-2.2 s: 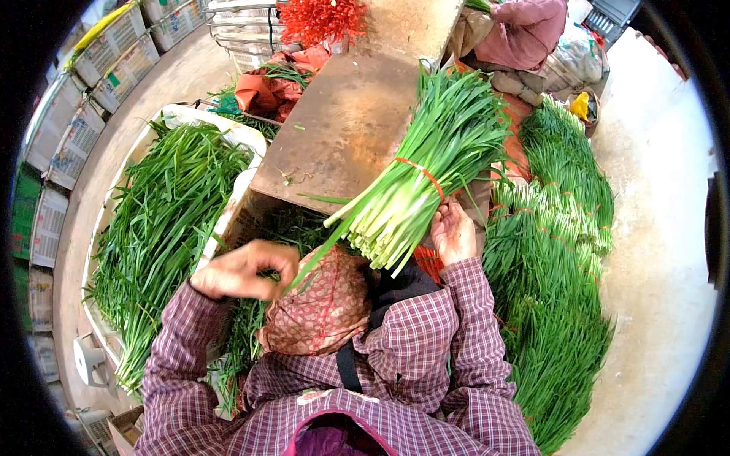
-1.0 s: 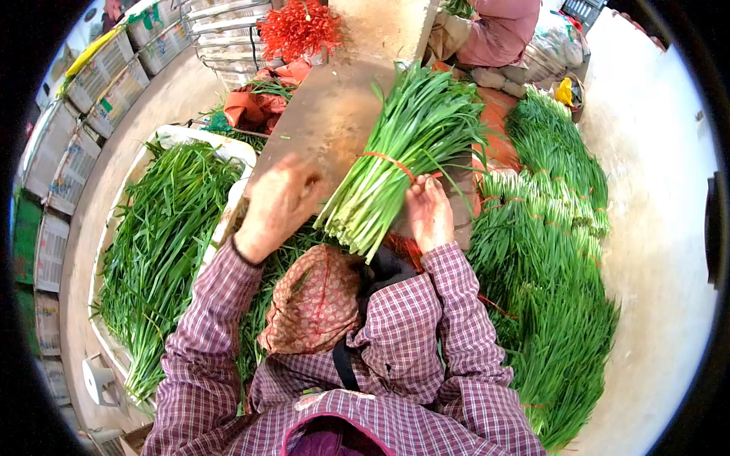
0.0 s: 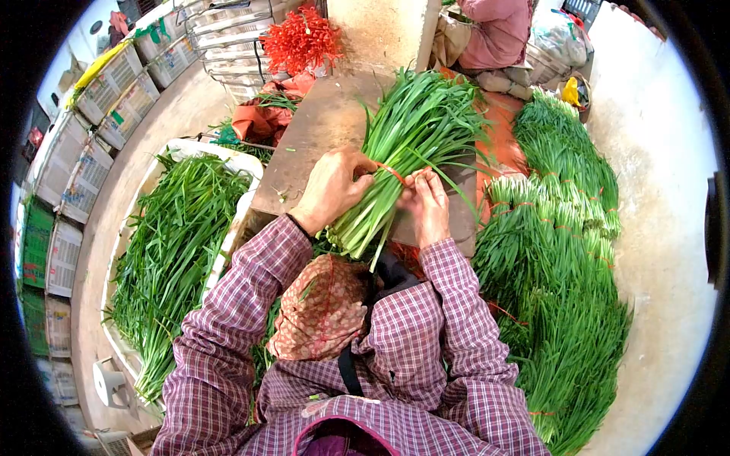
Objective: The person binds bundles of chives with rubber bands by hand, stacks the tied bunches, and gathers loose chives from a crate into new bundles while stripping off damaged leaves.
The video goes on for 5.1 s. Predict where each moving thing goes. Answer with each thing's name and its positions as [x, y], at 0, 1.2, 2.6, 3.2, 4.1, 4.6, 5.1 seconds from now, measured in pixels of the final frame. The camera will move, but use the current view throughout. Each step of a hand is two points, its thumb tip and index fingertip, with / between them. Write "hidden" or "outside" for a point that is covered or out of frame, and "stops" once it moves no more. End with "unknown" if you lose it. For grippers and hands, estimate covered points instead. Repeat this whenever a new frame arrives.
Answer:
red tie band: [391, 171] [374, 159] [366, 157] stops
left hand: [369, 178]/[370, 166] [309, 242]/[300, 178] [363, 197]/[353, 135] [356, 206]/[354, 130] [355, 190]/[355, 130] stops
right hand: [420, 176]/[415, 175] [406, 160]/[400, 162] [360, 123]/[357, 123] [387, 175]/[393, 167] [412, 189]/[413, 179] [358, 191]/[353, 204] [268, 368]/[285, 352]

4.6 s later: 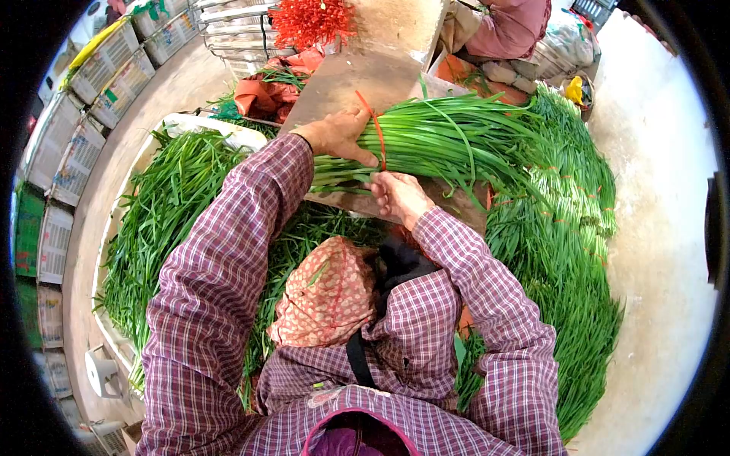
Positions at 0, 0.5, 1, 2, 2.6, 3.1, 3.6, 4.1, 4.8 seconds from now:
tied bundle of chives: [413, 139] [418, 139] [417, 137] [415, 139] [415, 141] [416, 142] [425, 143] [424, 145] [428, 159]
left hand: [370, 164]/[371, 110] [369, 166]/[372, 112] [367, 178]/[373, 111] [371, 159]/[370, 114] [370, 160]/[369, 114] [372, 162]/[369, 112] [379, 183]/[370, 116] [374, 177]/[371, 121] [389, 131]/[383, 126]
right hand: [374, 172]/[368, 185] [284, 362]/[299, 342] [418, 164]/[424, 157] [413, 190]/[419, 185] [381, 199]/[389, 188] [317, 282]/[321, 270] [380, 108]/[383, 104] [388, 99]/[383, 102] [398, 108]/[393, 109]

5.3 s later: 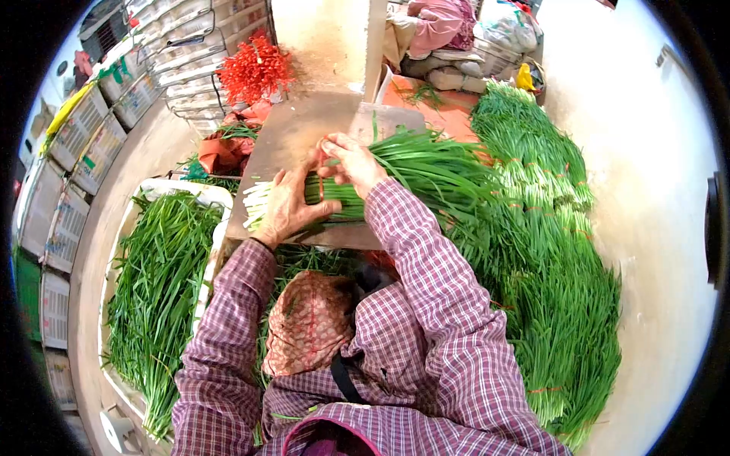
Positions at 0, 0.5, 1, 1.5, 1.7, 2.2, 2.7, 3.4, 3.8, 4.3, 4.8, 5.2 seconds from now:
tied bundle of chives: [376, 182] [368, 185] [362, 193] [434, 178] [566, 223] [615, 342] [603, 393] [592, 405] [576, 375] [571, 372] [556, 369] [558, 346]
red tie band: [321, 182] [320, 199] [320, 203] [351, 197] [499, 241] [573, 403] [571, 431] [569, 451] hidden hidden hidden hidden
left hand: [339, 208]/[315, 157] [324, 217]/[316, 175] [316, 208]/[312, 175] [354, 197]/[356, 192] [497, 233]/[486, 235] [593, 347]/[591, 331] [613, 329]/[606, 325] [426, 183]/[432, 185] [385, 196]/[394, 194] [373, 189]/[384, 186] [390, 200]/[399, 194] [382, 212]/[386, 203]
right hand: [325, 141]/[319, 145] [313, 169]/[310, 177] [317, 239]/[312, 243] [405, 250]/[379, 252] [495, 230]/[462, 223] [579, 382]/[609, 342] [578, 434]/[612, 421] [545, 376]/[563, 364] [560, 428]/[588, 427] [551, 433]/[580, 425] [545, 435]/[576, 427] [551, 372]/[554, 363]

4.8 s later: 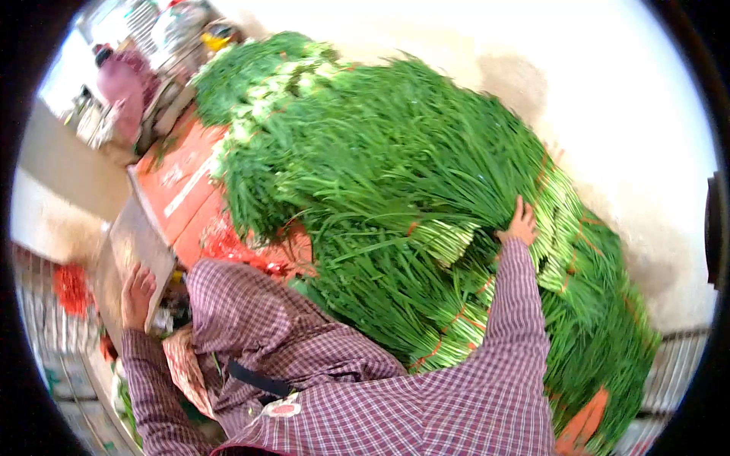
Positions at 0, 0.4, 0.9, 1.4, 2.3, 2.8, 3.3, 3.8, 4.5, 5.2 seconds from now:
tied bundle of chives: [462, 171] [446, 155] [446, 155] [446, 155] hidden hidden hidden hidden hidden hidden
red tie band: hidden hidden hidden hidden [113, 266] [118, 281] [124, 297] stops
left hand: [132, 274]/[139, 261] [122, 291]/[130, 279] [137, 391]/[141, 378] [149, 397]/[155, 390] outside/[179, 452] outside outside outside outside outside
right hand: [500, 235]/[521, 196] [356, 213]/[353, 203] [240, 237]/[243, 236] [239, 238]/[242, 233] [124, 270]/[123, 263] [129, 428]/[116, 426] outside outside unknown

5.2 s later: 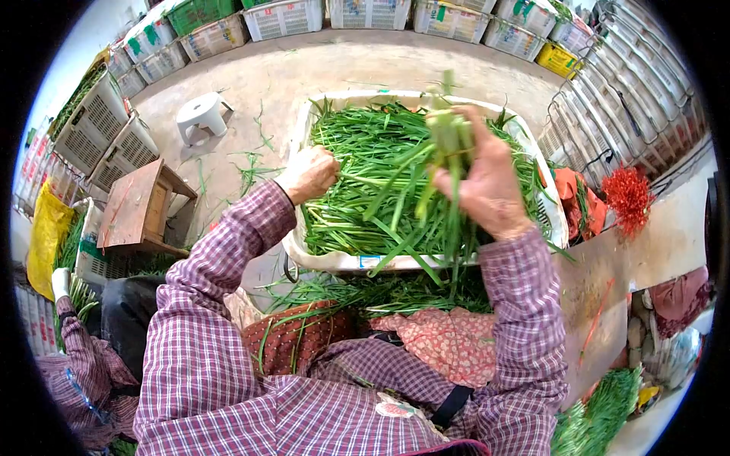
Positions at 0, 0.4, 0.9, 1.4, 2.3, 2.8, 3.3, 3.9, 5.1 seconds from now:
loose handful of chives: [447, 182] [420, 195] [599, 222] [655, 271] [466, 283] [433, 285] [435, 253] [417, 231] [412, 242]
left hand: [326, 179]/[329, 175] [402, 168]/[403, 170] [661, 235]/[646, 201] unknown
right hand: [436, 165]/[442, 118] [408, 190]/[425, 143] [649, 198]/[678, 175] unknown

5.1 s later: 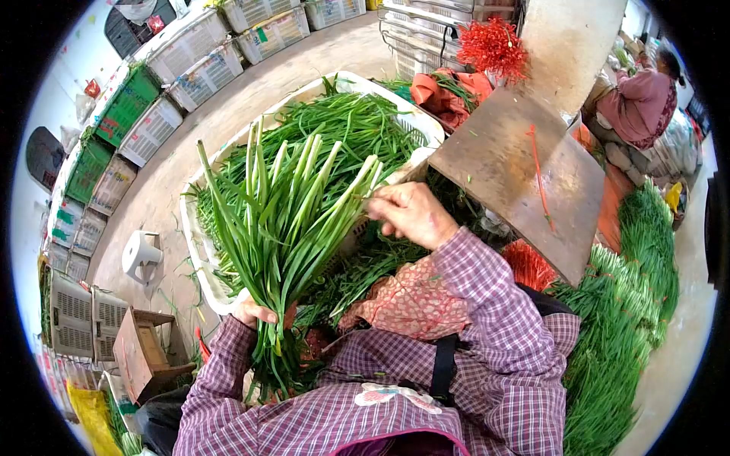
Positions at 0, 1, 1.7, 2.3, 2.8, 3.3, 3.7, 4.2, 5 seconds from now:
loose handful of chives: [279, 245] [279, 246] [289, 262] [296, 268] [316, 266] [316, 265] [321, 268] [316, 269] [317, 261]
left hand: [273, 318]/[289, 298] [270, 328]/[290, 312] [274, 334]/[285, 308] [288, 340]/[300, 307] [293, 345]/[309, 317] [295, 340]/[310, 307] [296, 344]/[313, 311] [297, 339]/[311, 301] [299, 332]/[312, 298]
right hand: [371, 203]/[371, 215] [361, 200]/[369, 184] [420, 174]/[423, 165] [325, 232]/[322, 208] [379, 142]/[380, 134] [353, 202]/[359, 173] [427, 129]/[423, 118] [346, 230]/[354, 222] [389, 213]/[388, 198]

